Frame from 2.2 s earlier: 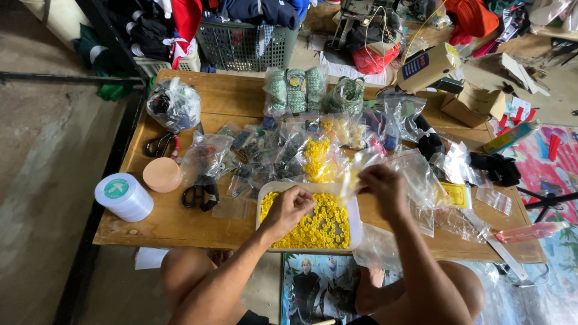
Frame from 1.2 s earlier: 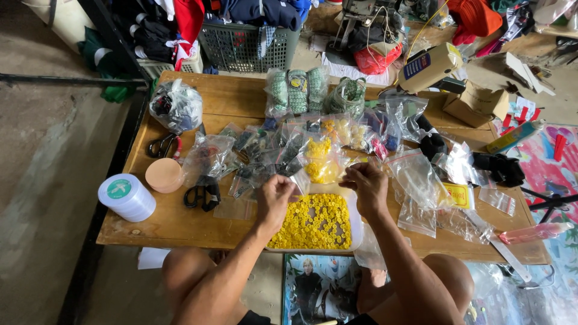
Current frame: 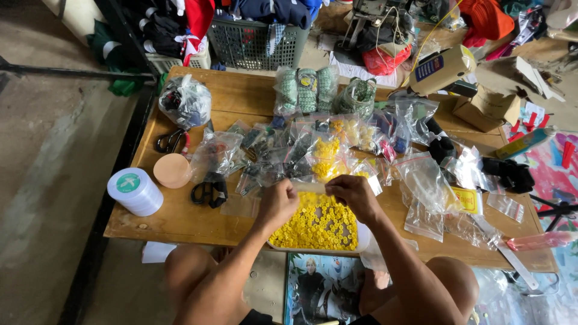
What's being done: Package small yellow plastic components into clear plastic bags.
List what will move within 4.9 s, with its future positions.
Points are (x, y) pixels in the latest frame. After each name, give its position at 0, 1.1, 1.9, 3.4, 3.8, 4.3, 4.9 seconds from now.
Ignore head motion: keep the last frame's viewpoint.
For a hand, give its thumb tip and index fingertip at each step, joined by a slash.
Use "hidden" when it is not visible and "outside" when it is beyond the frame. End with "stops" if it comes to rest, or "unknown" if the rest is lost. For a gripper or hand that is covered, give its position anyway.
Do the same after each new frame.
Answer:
small clear zip bag: (310, 192) (316, 214) (316, 208) (302, 204) stops
left hand: (295, 197)/(294, 199) (314, 209)/(314, 212) (311, 204)/(310, 208) (297, 197)/(296, 200) (296, 195)/(297, 198) stops
right hand: (327, 190)/(327, 187) (327, 152)/(325, 152) (345, 156)/(348, 150) (324, 181)/(323, 160) (345, 150)/(343, 146) (351, 168)/(352, 165) (374, 203)/(376, 195)

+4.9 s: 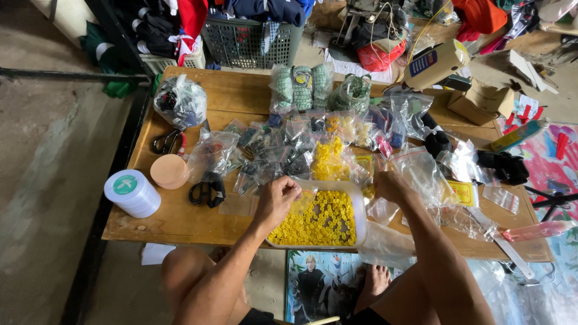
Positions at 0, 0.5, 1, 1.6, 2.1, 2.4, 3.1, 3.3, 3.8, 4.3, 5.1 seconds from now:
small clear zip bag: (304, 199) (307, 203) (307, 204) (305, 208) (307, 209) (307, 207) (309, 212) (307, 209) (313, 204) (309, 205) (295, 189)
left hand: (298, 190)/(301, 193) (306, 193)/(303, 195) (312, 197)/(306, 199) (315, 205)/(303, 208) (315, 203)/(306, 205) (313, 204)/(311, 204) (321, 220)/(317, 210) (316, 212)/(313, 203) (320, 212)/(316, 195) (318, 211)/(314, 200) (304, 195)/(296, 186)
right hand: (374, 198)/(375, 190) (319, 195)/(316, 197) (311, 201)/(308, 189) (309, 207)/(308, 206) (307, 210)/(308, 208) (308, 210)/(306, 205) (311, 208)/(305, 211) (311, 205)/(303, 199) (325, 194)/(322, 193) (315, 201)/(312, 197) (316, 211)/(313, 206)

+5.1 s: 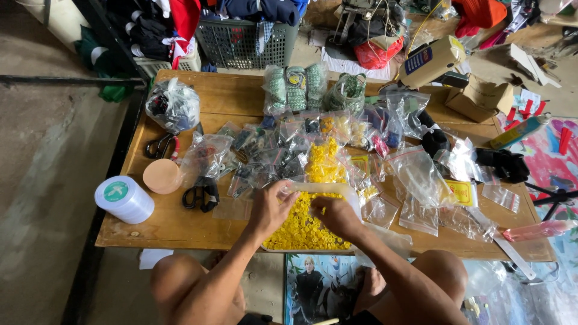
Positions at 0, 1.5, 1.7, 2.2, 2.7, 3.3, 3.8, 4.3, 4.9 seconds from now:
small clear zip bag: (290, 191) (301, 208) (304, 210) (307, 211) (307, 202) (293, 191) (308, 209) (307, 204) (289, 190)
left hand: (299, 197)/(292, 188) (319, 220)/(316, 206) (320, 223)/(320, 210) (320, 217)/(320, 204) (318, 209)/(316, 198) (303, 186)/(305, 182) (322, 218)/(319, 202) (314, 212)/(314, 197) (302, 190)/(303, 182)
right hand: (313, 212)/(310, 208) (314, 205)/(312, 199) (312, 204)/(309, 202) (315, 205)/(310, 204) (326, 197)/(323, 195) (313, 221)/(313, 225) (318, 207)/(316, 199) (323, 196)/(319, 192) (304, 233)/(302, 234)

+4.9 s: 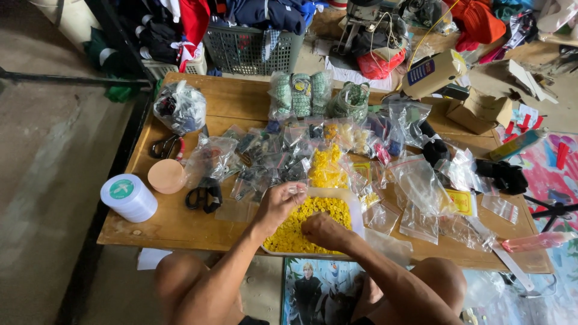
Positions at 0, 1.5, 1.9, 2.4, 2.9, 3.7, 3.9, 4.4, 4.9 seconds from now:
small clear zip bag: (294, 192) (299, 199) (298, 199) (313, 214) (311, 214) (298, 200) (298, 201) (301, 204) (313, 210)
left hand: (308, 193)/(308, 185) (313, 205)/(309, 193) (312, 206)/(308, 194) (328, 223)/(327, 209) (324, 223)/(327, 211) (310, 208)/(307, 195) (311, 208)/(308, 196) (312, 210)/(310, 199) (321, 219)/(317, 204)
right hand: (307, 237)/(304, 237) (323, 239)/(322, 227) (310, 233)/(306, 235) (320, 209)/(316, 205) (316, 212)/(313, 211) (311, 239)/(308, 235) (311, 243)/(306, 239) (309, 241)/(310, 241) (325, 209)/(321, 205)

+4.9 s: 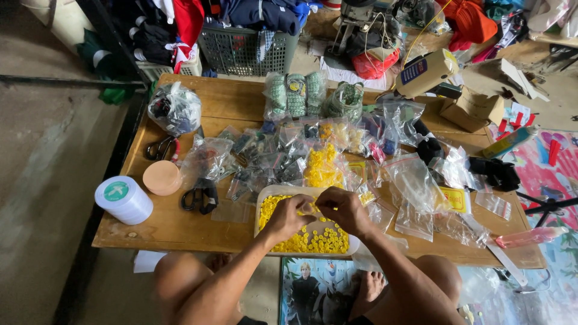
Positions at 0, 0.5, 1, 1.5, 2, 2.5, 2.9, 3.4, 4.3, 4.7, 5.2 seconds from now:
small clear zip bag: (309, 210) (309, 210) (306, 220) (304, 225) (305, 223) (306, 218) (309, 228) (326, 172) (322, 179) stops
small clear zip bag: (380, 216) (380, 216) (380, 216) (380, 216) (380, 216) (380, 216) (380, 216) (380, 216) (380, 216) (373, 218) (321, 219)
left hand: (317, 219)/(314, 204) (322, 216)/(314, 206) (310, 209)/(312, 210) (306, 214)/(306, 219) (303, 203)/(303, 209) (296, 204)/(297, 206) (305, 214)/(303, 210) (293, 201)/(294, 198) (293, 205)/(296, 206) (291, 203)/(295, 205) (324, 219)/(321, 204)
right hand: (321, 209)/(317, 205) (311, 211)/(314, 204) (317, 209)/(316, 198) (312, 216)/(311, 207) (309, 221)/(308, 223) (317, 217)/(318, 220) (313, 228)/(312, 231) (335, 164)/(334, 166) (369, 204)/(374, 202) (376, 210)/(376, 206) (330, 214)/(332, 210)

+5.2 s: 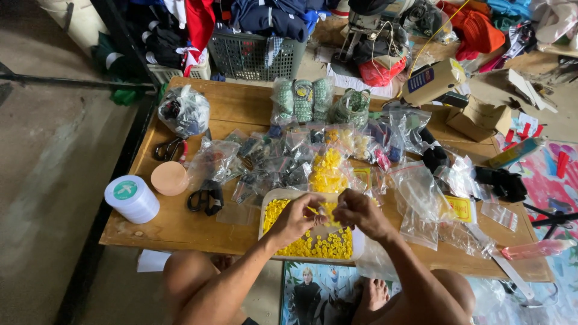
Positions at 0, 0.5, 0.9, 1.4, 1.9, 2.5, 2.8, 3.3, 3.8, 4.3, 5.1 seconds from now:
small clear zip bag: (329, 212) (321, 210) (322, 210) (321, 217) (319, 217) (319, 217) (318, 218) (312, 212) (292, 191) (288, 194) (290, 197)
left hand: (330, 217)/(327, 202) (318, 214)/(310, 214) (316, 207)/(318, 211) (325, 212)/(318, 216) (321, 211)/(313, 215) (331, 223)/(321, 208) (330, 226)/(321, 208) (334, 224)/(326, 211) (304, 195)/(295, 188) (302, 197)/(294, 191) (306, 202)/(299, 194)
right hand: (335, 213)/(337, 209) (331, 209)/(332, 188) (327, 214)/(329, 195) (322, 215)/(322, 207) (319, 217)/(319, 213) (321, 215)/(316, 215) (329, 223)/(314, 216) (318, 214)/(311, 208) (313, 227)/(310, 219) (291, 253)/(274, 252) (309, 234)/(305, 229)

